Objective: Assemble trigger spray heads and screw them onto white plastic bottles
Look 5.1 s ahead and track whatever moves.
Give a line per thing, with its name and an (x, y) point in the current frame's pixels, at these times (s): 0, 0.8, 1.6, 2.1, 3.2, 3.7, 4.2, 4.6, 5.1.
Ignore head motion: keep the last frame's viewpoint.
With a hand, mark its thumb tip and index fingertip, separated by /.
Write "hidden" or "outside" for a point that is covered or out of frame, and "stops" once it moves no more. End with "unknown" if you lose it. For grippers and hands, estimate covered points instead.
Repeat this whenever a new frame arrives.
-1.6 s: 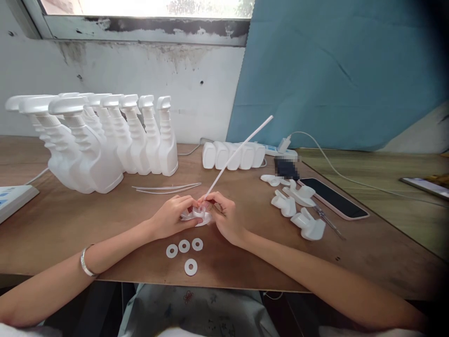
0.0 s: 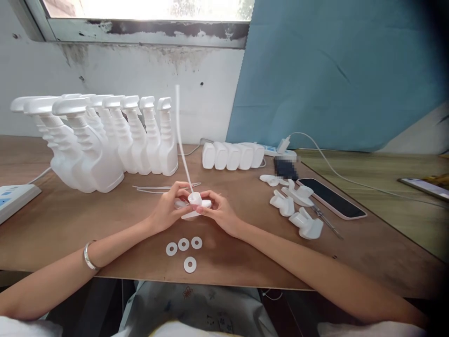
white trigger spray head: (194, 205) (232, 198) (247, 202) (249, 195) (249, 186) (248, 182) (264, 177) stops
white plastic bottle: (208, 155) (208, 155) (208, 155) (208, 155) (208, 155) (206, 152) (154, 140) (139, 142) (146, 151)
thin white dip tube: (180, 140) (216, 145) (243, 147) (257, 138) (271, 126) (224, 135) (234, 131) (212, 152) (216, 148)
bunch of thin white dip tubes: (160, 188) (189, 191) (199, 190) (205, 190) (208, 192) stops
left hand: (198, 206)/(194, 193) (182, 197)/(185, 184) (159, 192)/(148, 180) (191, 200)/(174, 180) (203, 174)/(196, 157) (209, 162)/(203, 146) (127, 141)/(122, 129) (111, 146)/(116, 143) (116, 148)/(121, 146)
right hand: (197, 209)/(197, 197) (240, 188)/(237, 185) (244, 188)/(245, 182) (250, 184)/(253, 180) (257, 174)/(254, 176) (250, 168)/(256, 170) (265, 161)/(268, 164) (255, 171)/(259, 171) (256, 169)/(261, 170)

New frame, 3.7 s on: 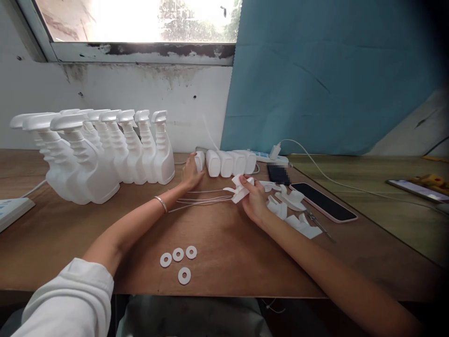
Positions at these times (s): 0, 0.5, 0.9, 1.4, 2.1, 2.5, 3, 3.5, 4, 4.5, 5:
white trigger spray head: (240, 189) (254, 183) (250, 186) (252, 185) (254, 184) (259, 180) (232, 191) (228, 200) (229, 199) (225, 202) (224, 202)
white plastic bottle: (200, 161) (148, 151) (134, 153) (141, 162) (140, 159) (144, 162) (176, 179) (176, 181) (176, 181) (173, 181) (170, 179)
thin white dip tube: (214, 145) (223, 141) (204, 161) (209, 157) (206, 163) (214, 159) hidden hidden hidden hidden hidden
left hand: (203, 170)/(196, 154) (122, 152)/(117, 142) (106, 158)/(111, 155) (111, 159)/(116, 158) (112, 163)/(116, 160) (115, 160)/(119, 158) (150, 169)/(155, 166) (152, 171)/(158, 165) (151, 172)/(157, 165) (148, 172)/(153, 161) (141, 169)/(146, 161)
right hand: (241, 175)/(247, 177) (254, 169)/(258, 171) (245, 178)/(249, 178) (247, 176)/(252, 177) (247, 179)/(252, 177) (253, 172)/(261, 170) (225, 196)/(229, 183) (221, 197)/(228, 185) (219, 198)/(226, 185) (215, 198)/(217, 195) (227, 187)/(218, 189)

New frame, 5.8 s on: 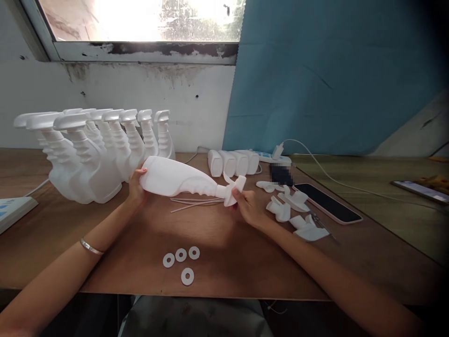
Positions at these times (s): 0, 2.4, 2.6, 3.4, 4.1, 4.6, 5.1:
white trigger spray head: (234, 190) hidden hidden (88, 123) stops
white plastic bottle: (175, 178) hidden hidden (111, 174) stops
right hand: (233, 189)/(232, 206) (218, 201)/(222, 223) (217, 202)/(221, 223) (217, 203)/(222, 225) (216, 208)/(215, 207) (235, 197)/(234, 194) (264, 186)/(265, 183)

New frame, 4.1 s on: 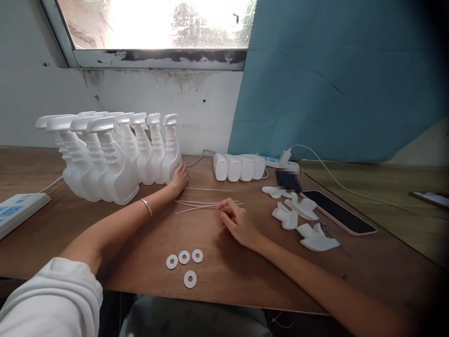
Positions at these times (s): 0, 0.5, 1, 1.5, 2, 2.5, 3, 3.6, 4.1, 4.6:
white trigger spray head: (274, 192) (274, 192) (266, 190) (247, 190) (207, 220) (206, 228) (203, 226) (204, 220) (206, 223) (208, 222)
white ring washer: (197, 256) (197, 256) (197, 256) (196, 253) (200, 243) (208, 223) hidden hidden (205, 219) (204, 218)
left hand: (187, 178)/(189, 175) (193, 178)/(193, 178) (194, 224)/(198, 225) (200, 253)/(200, 249) (203, 251)/(200, 242) (210, 225)/(205, 217) (208, 216)/(203, 212) (207, 228)/(206, 218) (204, 232)/(206, 230) (203, 230)/(201, 226)
right hand: (221, 212)/(220, 212) (241, 202)/(240, 199) (271, 192)/(272, 189) (250, 193)/(250, 186) (211, 224)/(208, 212) (208, 228)/(210, 214) (204, 240)/(201, 217) (211, 228)/(208, 221) (209, 230)/(204, 225) (210, 230)/(210, 218)

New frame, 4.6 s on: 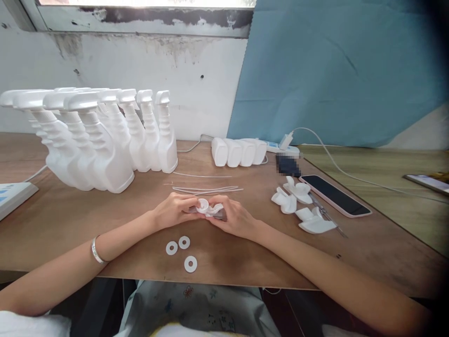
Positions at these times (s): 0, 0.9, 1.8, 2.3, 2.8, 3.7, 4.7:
white trigger spray head: (209, 209) (209, 209) (198, 195) (202, 198) (201, 200) (200, 199) (200, 196)
thin white dip tube: (210, 191) (210, 191) (218, 190) (232, 169) (257, 157) (205, 143) (194, 143)
white ring washer: (171, 248) (172, 242) (196, 213) stops
white ring washer: (191, 264) (190, 267) (201, 225) stops
left hand: (203, 217)/(201, 212) (206, 215)/(205, 205) (197, 201)/(197, 195) (201, 202)/(201, 197) (205, 207)/(205, 200) (204, 203)/(202, 199) (200, 199)/(200, 194)
right hand: (210, 216)/(210, 204) (192, 280)/(171, 264) (232, 188)/(229, 190) (226, 179)/(227, 179) (210, 197)/(212, 195) (201, 189)/(205, 196) (214, 150)/(229, 144)

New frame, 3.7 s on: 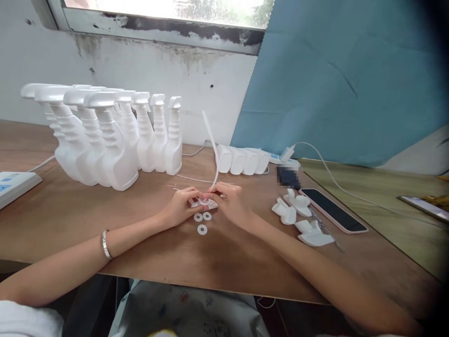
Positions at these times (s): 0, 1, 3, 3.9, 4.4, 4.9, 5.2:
white trigger spray head: (203, 203) (204, 200) (201, 193) (171, 179) (172, 183) stops
white plastic bottle: (224, 158) (223, 158) (269, 36) (234, 167) (237, 172) (234, 173) (233, 170)
thin white dip tube: (214, 150) (203, 149) (207, 178) hidden hidden hidden hidden
left hand: (207, 207)/(206, 203) (204, 203)/(204, 198) (204, 196)/(203, 180) (180, 171)/(181, 171) (181, 175)/(182, 176) stops
right hand: (207, 193)/(209, 200) (220, 156)/(234, 152) unknown

